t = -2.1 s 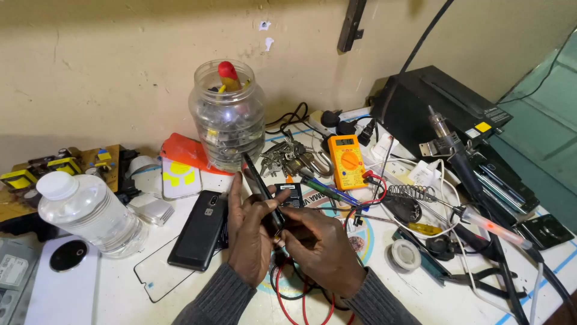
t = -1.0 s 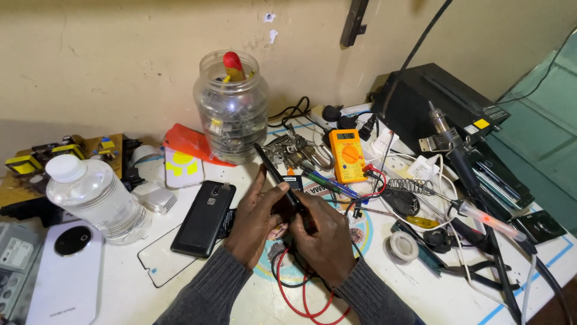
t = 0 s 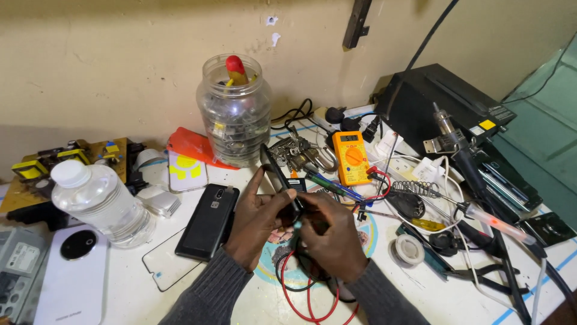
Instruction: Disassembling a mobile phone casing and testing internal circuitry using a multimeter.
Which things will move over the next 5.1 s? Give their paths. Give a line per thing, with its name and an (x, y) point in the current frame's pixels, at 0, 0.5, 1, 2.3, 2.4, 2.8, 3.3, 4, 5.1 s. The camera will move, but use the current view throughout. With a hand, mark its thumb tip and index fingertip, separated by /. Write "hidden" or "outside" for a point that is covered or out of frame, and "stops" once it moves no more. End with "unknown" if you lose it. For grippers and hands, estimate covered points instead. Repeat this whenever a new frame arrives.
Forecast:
black phone body with white label: (280, 181) (298, 191) (284, 189) (288, 193) (288, 189) (279, 199) (280, 206) (282, 208) (288, 210)
dark phone back cover: (283, 181) (311, 186) (331, 186) (323, 186) (315, 194) (263, 185) stops
green-handled screwdriver: (328, 186) (328, 186) (328, 186) (328, 186) (328, 186) (328, 186) (320, 184) (351, 190) (346, 191)
left hand: (292, 190)/(259, 166) (318, 210)/(297, 189) (285, 202)/(292, 178) (283, 186)/(298, 182) (283, 185)/(300, 178) (258, 176)/(294, 183) (256, 178)/(303, 179) (288, 194)/(295, 186) (302, 213)/(302, 194)
right hand: (301, 220)/(293, 194) (317, 189)/(304, 174) (354, 178)/(344, 164) (339, 191)/(333, 173) (325, 192)/(317, 173) (360, 186)/(358, 181) (326, 197)/(329, 188) (339, 190)/(348, 191) (337, 191)/(338, 190)

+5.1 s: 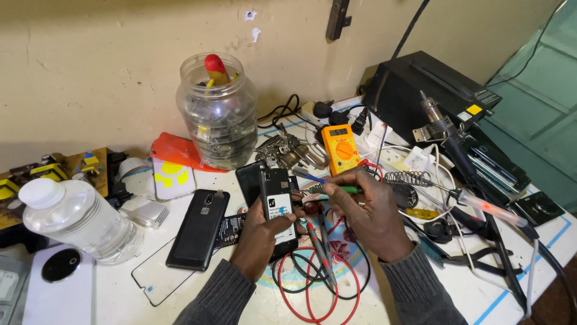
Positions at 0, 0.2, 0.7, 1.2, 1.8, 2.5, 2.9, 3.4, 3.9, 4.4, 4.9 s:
black phone body with white label: (279, 211) (280, 211) (281, 215) (267, 219) (270, 218) (240, 213) (246, 215) (252, 219) (250, 214) (260, 213) (255, 214)
dark phone back cover: (255, 185) (255, 185) (255, 185) (255, 185) (255, 185) (265, 199) (269, 202) (273, 205) stops
green-handled screwdriver: (337, 190) (337, 191) (334, 196) (322, 197) (328, 196) (293, 194) (325, 189) (306, 204) (298, 192) (298, 191) (318, 185)
small black phone battery: (293, 186) (293, 186) (293, 186) (293, 186) (293, 186) (287, 187) (313, 193) (314, 184) stops
blue pen-like tool: (316, 179) (316, 179) (316, 179) (316, 179) (316, 179) (316, 179) (361, 209) (354, 197) stops
left hand: (294, 214)/(293, 194) (293, 218)/(296, 193) (302, 216)/(300, 197) (284, 220)/(280, 197) (280, 223)/(284, 206) (248, 201)/(250, 192) (256, 202)/(255, 193) (256, 201)/(262, 198) (267, 205)/(261, 186) (276, 210)/(271, 193) (244, 184)/(271, 185)
right hand: (328, 189)/(330, 188) (331, 193)/(327, 191) (332, 201)/(325, 197) (324, 196)/(320, 196) (324, 200)/(322, 188) (302, 193)/(300, 202) (300, 211)/(324, 202) (298, 217)/(308, 211) (304, 205)/(303, 205) (306, 195)/(286, 176) (295, 197)/(313, 199)

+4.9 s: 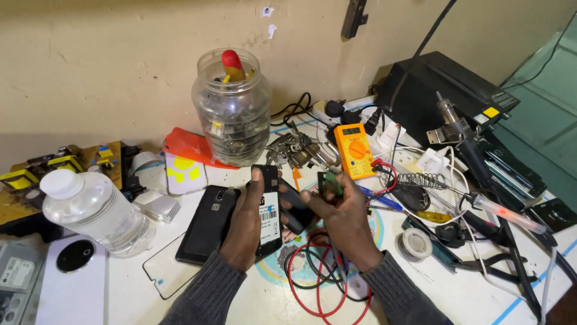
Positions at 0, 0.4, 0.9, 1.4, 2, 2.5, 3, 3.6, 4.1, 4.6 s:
black phone body with white label: (267, 210) (282, 204) (291, 206) (261, 208) (260, 203) (259, 201) (263, 198) (267, 210) stops
green-handled screwdriver: (331, 183) (331, 202) (332, 200) (341, 193) (311, 192) (300, 193) (305, 194) (318, 193) stops
left hand: (257, 179)/(283, 181) (278, 178)/(304, 192) (289, 181)/(294, 208) (276, 189)/(281, 184) (275, 185)/(275, 179) (274, 185)/(274, 180) (280, 201)/(279, 174) (260, 172)/(265, 173) (254, 169)/(268, 175) (251, 170)/(273, 179)
right hand: (307, 194)/(325, 197) (296, 194)/(318, 207) (306, 201)/(322, 204) (306, 180)/(338, 203) (310, 202)/(308, 186) (309, 203)/(303, 187) (305, 204)/(308, 182) (318, 193)/(311, 188) (316, 196)/(318, 185) (321, 190)/(319, 187)

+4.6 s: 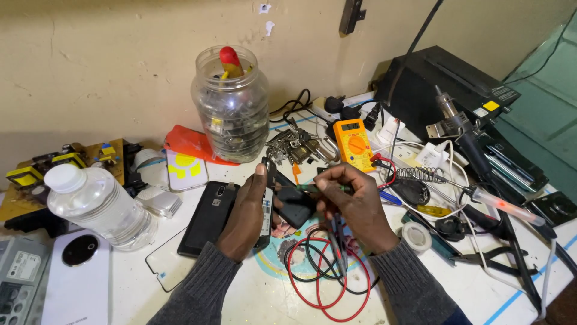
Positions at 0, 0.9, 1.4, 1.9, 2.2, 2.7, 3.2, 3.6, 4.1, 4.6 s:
green-handled screwdriver: (317, 188) (325, 185) (336, 178) (310, 191) (317, 191) (323, 187) (324, 182) (319, 187) (327, 181) (337, 178)
left hand: (250, 164)/(272, 174) (237, 161)/(273, 167) (241, 166)/(279, 171) (254, 168)/(294, 192) (258, 167)/(291, 185) (262, 177)/(288, 191) (264, 161)/(284, 185) (265, 162)/(282, 184) (256, 167)/(272, 184) (243, 161)/(277, 170)
right hand: (320, 184)/(317, 181) (323, 185)/(322, 177) (333, 178)/(334, 170) (309, 192)/(308, 187) (308, 194)/(309, 186) (314, 193)/(313, 183) (323, 185)/(323, 176) (328, 177)/(321, 179) (324, 186)/(327, 173) (334, 177)/(334, 170)

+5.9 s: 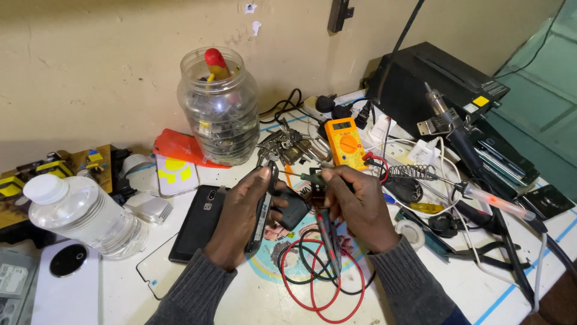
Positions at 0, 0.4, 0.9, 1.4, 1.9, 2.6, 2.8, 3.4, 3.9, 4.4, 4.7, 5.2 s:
black phone body with white label: (262, 208) (266, 209) (266, 209) (268, 210) (259, 204) (280, 216) (280, 218) (254, 203) (258, 206) (258, 207) stops
green-handled screwdriver: (318, 180) (321, 179) (324, 177) (323, 181) (327, 180) (345, 172) (333, 176) (322, 167) (307, 184) (308, 183) (307, 185) (317, 182)
left hand: (268, 168)/(284, 175) (270, 172)/(283, 180) (266, 174)/(281, 180) (271, 174)/(282, 179) (251, 170)/(273, 175) (286, 180)/(303, 185) (290, 184)/(304, 186) (243, 164)/(270, 160) (247, 165)/(275, 159) (251, 168)/(271, 157) (257, 168)/(269, 154) (262, 170)/(271, 158)
right hand: (326, 173)/(318, 187) (328, 173)/(320, 171) (320, 178)/(321, 167) (331, 170)/(325, 173) (321, 182)/(324, 171) (301, 184)/(326, 199) (302, 185)/(304, 192) (322, 172)/(306, 170) (309, 184)/(301, 171) (309, 185)/(300, 173) (316, 183)/(306, 185) (313, 184)/(311, 174)

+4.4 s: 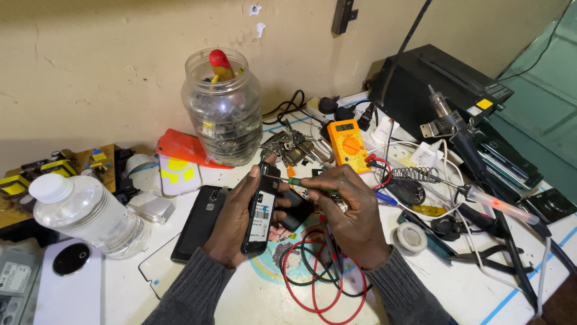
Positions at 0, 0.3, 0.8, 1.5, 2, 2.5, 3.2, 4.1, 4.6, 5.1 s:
black phone body with white label: (261, 209) (261, 210) (262, 212) (265, 212) (264, 212) (266, 211) (251, 199) (259, 202) (265, 207) (263, 208)
green-handled screwdriver: (312, 185) (311, 188) (321, 185) (324, 181) (325, 181) (324, 184) (327, 185) (326, 180) (329, 181) (321, 186)
left hand: (256, 170)/(274, 159) (261, 169)/(273, 156) (266, 172)/(275, 160) (267, 172)/(274, 160) (267, 171)/(275, 160) (269, 172)/(275, 160) (228, 163)/(268, 166) (243, 166)/(279, 168) (260, 173)/(285, 179) (258, 172)/(283, 183)
right hand: (313, 187)/(305, 176) (320, 185)/(310, 187) (317, 187)/(315, 176) (314, 188)/(320, 168) (320, 186)/(329, 170) (320, 184)/(324, 168) (323, 185)/(325, 176) (327, 178)/(322, 172) (326, 179)/(322, 170) (326, 182)/(318, 182)

